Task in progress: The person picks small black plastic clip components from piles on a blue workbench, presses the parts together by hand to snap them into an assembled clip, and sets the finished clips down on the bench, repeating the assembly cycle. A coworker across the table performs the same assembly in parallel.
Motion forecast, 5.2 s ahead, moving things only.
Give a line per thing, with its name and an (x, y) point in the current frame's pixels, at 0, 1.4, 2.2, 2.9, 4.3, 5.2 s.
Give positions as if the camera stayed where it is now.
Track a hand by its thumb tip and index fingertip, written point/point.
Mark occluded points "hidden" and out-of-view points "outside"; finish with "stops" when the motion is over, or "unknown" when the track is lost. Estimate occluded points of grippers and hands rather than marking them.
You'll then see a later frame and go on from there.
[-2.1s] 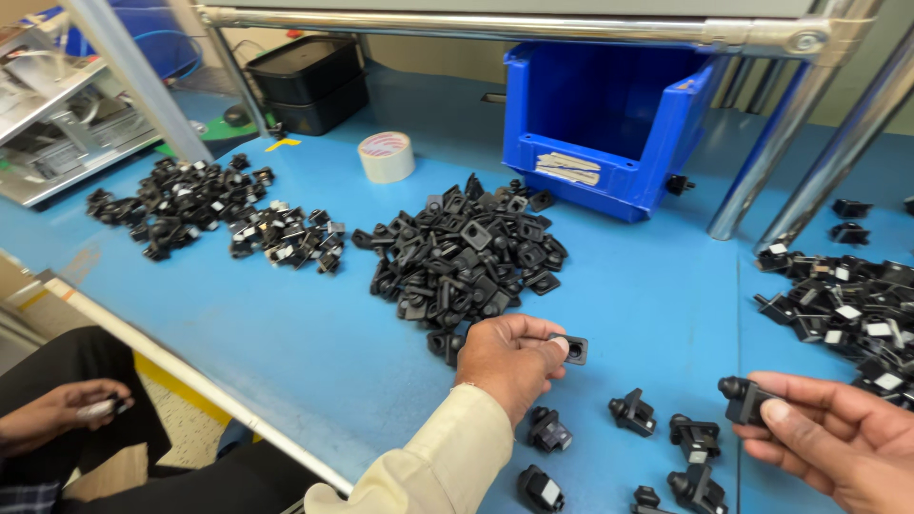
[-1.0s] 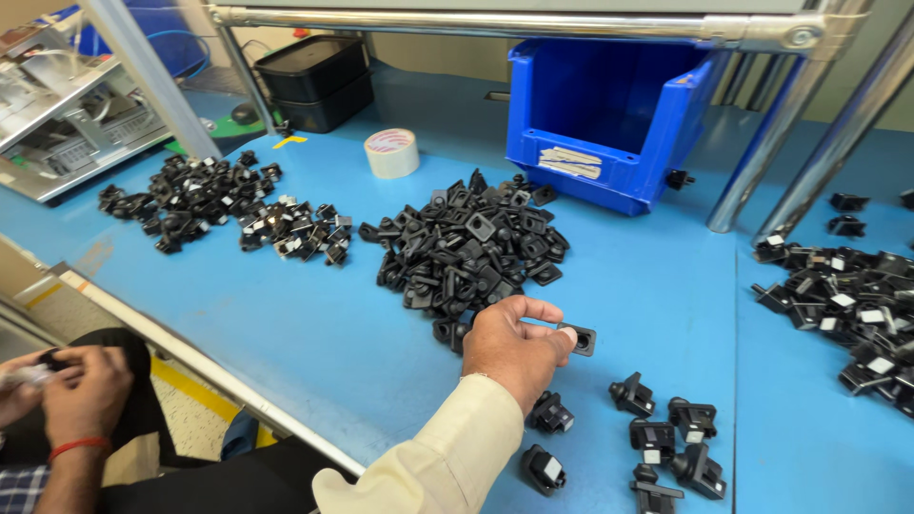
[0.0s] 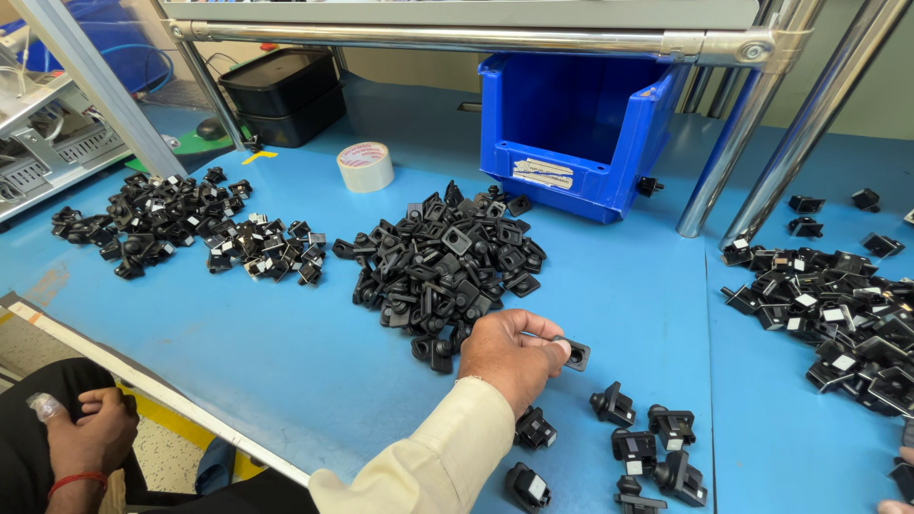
black rectangular rubber cover: (574, 354) (627, 353) (585, 343) (580, 337) (578, 338) (606, 360)
black pin clip with white label: hidden (705, 400) (721, 432) (644, 346) (649, 344) (665, 346)
left hand: (563, 350)/(558, 340) (616, 347)/(611, 337) (578, 342)/(572, 328) (570, 336)/(564, 326) (569, 332)/(566, 328) (595, 361)/(609, 337)
right hand: (836, 471)/(835, 437) (702, 421)/(703, 391) (729, 451)/(725, 421) (653, 354)/(642, 338) (652, 357)/(653, 331) (666, 356)/(664, 343)

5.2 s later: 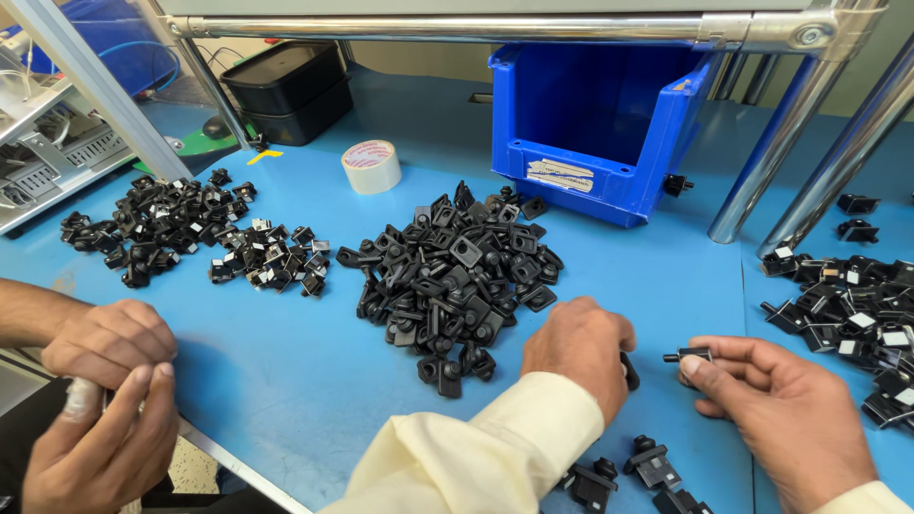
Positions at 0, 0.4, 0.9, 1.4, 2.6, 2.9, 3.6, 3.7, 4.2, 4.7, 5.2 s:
black rectangular rubber cover: (628, 373) (618, 367) (626, 362) (634, 358) (615, 358) (613, 359) (604, 368) (607, 372) (606, 359) (606, 366) (598, 368)
black pin clip with white label: (693, 357) (707, 371) (689, 376) (686, 348) (636, 354) (631, 355) (624, 373) (624, 374) (623, 353) (622, 354) (617, 362)
left hand: (617, 374)/(632, 348) (610, 374)/(610, 347) (601, 376)/(619, 361) (622, 360)/(614, 376) (604, 369)/(598, 383) (597, 359)/(600, 377) (597, 346)/(601, 366) (598, 346)/(597, 360) (642, 384)/(581, 383) (612, 377)/(582, 372) (589, 383)/(566, 368)
right hand: (694, 368)/(692, 352) (699, 384)/(715, 361) (678, 391)/(687, 359) (686, 360)/(686, 344) (626, 368)/(639, 341) (622, 369)/(634, 336) (621, 386)/(622, 352) (621, 387)/(619, 354) (627, 357)/(621, 344) (624, 353)/(618, 344) (614, 366)/(617, 348)

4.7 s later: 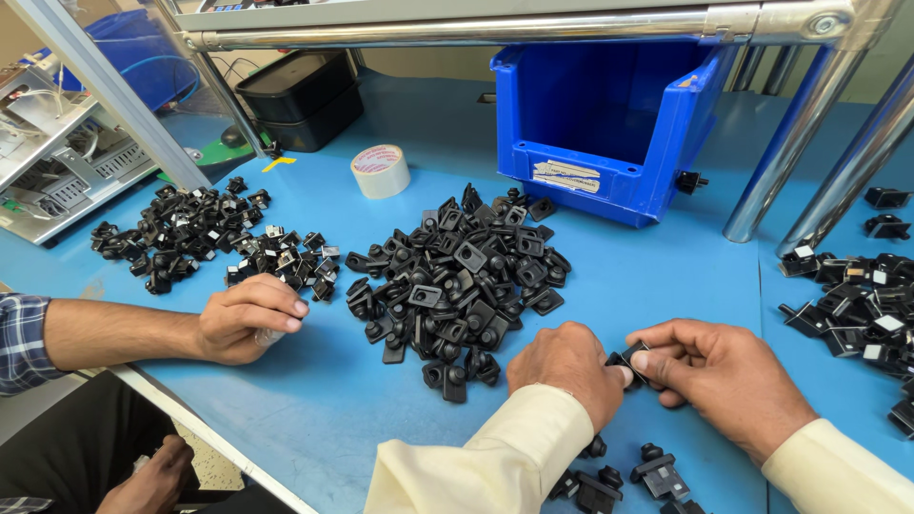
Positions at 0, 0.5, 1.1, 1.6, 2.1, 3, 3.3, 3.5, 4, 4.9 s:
black rectangular rubber cover: (620, 368) (611, 370) (607, 375) (603, 360) (607, 354) (602, 339) (599, 339) (605, 343) (606, 332) (618, 334)
black pin clip with white label: (637, 356) (631, 365) (624, 371) (618, 353) (620, 345) (619, 332) (619, 334) (622, 338) (617, 322) (625, 327)
left hand: (626, 379)/(594, 374) (601, 386)/(578, 370) (585, 371)/(591, 390) (626, 378)/(584, 379) (640, 381)/(588, 386) (632, 364)/(588, 351) (619, 360)/(597, 326) (619, 367)/(597, 321) (621, 351)/(607, 318) (607, 317)/(611, 325)
right hand: (639, 355)/(632, 346) (628, 368)/(631, 350) (626, 380)/(616, 351) (622, 360)/(620, 341) (622, 342)/(619, 339) (627, 331)/(620, 326) (626, 339)/(619, 326) (626, 333)/(620, 330) (652, 313)/(637, 339) (669, 319)/(648, 337)

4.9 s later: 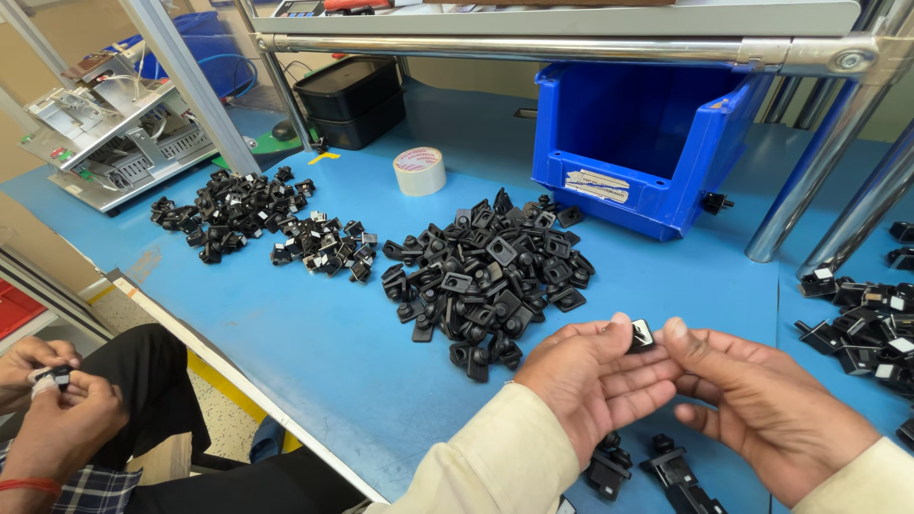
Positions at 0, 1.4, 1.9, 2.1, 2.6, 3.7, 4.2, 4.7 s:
black rectangular rubber cover: (634, 340) (631, 342) (635, 314) (648, 317) (664, 343) (703, 386) (735, 398) (722, 392)
black pin clip with white label: (641, 334) (643, 338) (645, 311) (658, 314) (673, 341) hidden hidden hidden
left hand: (625, 322)/(627, 332) (647, 336)/(646, 340) (651, 314)/(642, 313) (662, 318)/(658, 314) (687, 345)/(672, 337) (733, 403)/(707, 373) (751, 402)/(736, 388) (730, 385)/(710, 383)
right hand: (685, 334)/(662, 352) (678, 345)/(661, 354) (746, 265)/(717, 284) (709, 301)/(674, 330) (717, 327)/(686, 358) (737, 381)/(730, 408) (784, 394)/(766, 405) (818, 427)/(800, 440)

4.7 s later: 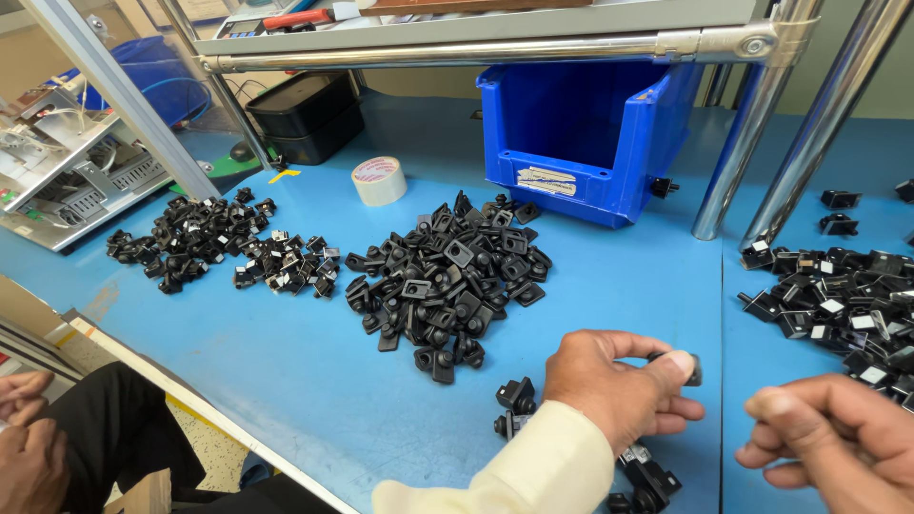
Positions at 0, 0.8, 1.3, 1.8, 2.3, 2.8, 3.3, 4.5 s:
black rectangular rubber cover: (683, 367) (766, 379) (782, 386) (769, 396) (817, 424) (845, 468) (840, 466) (906, 503)
black pin clip with white label: hidden hidden (791, 395) (783, 412) (826, 430) (844, 477) hidden (894, 500)
left hand: (688, 360)/(672, 360) (786, 395)/(772, 362) (762, 381)/(780, 357) (766, 391)/(768, 375) (800, 403)/(792, 401) (823, 427)/(801, 422) (827, 449)/(819, 416) (864, 441)/(863, 473)
right hand: (778, 390)/(765, 404) (815, 394)/(813, 406) (806, 408)/(818, 420) (810, 408)/(817, 425) (859, 424)/(847, 440) (858, 436)/(840, 453) (872, 440)/(849, 457) unknown

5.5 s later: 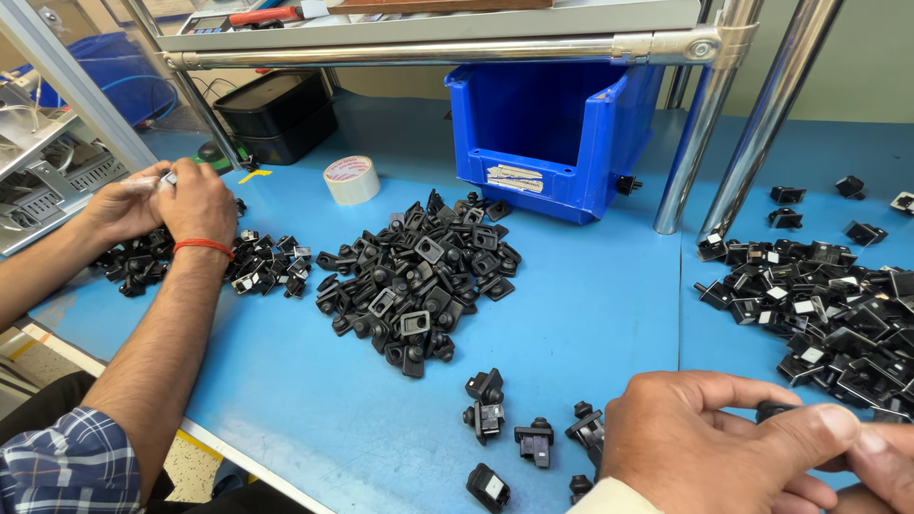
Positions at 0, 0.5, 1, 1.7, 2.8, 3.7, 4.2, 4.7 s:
black rectangular rubber cover: (793, 424) (801, 429) (821, 415) (774, 407) (805, 454) (777, 418) (789, 406) (779, 403)
black pin clip with white label: (818, 444) (813, 436) (830, 421) (782, 412) hidden hidden (784, 410) (770, 404)
left hand: (828, 418)/(807, 435) (859, 463)/(802, 405) (860, 447)/(813, 382) (813, 442)/(756, 406) outside/(792, 432) (818, 429)/(766, 411) (801, 423)/(756, 372) (774, 418)/(750, 380)
right hand: (860, 431)/(818, 440) (880, 424)/(831, 423) (891, 419)/(841, 413) (891, 425)/(842, 408) (832, 428)/(830, 431) (838, 452)/(810, 436) (830, 444)/(822, 421) (824, 437)/(813, 418)

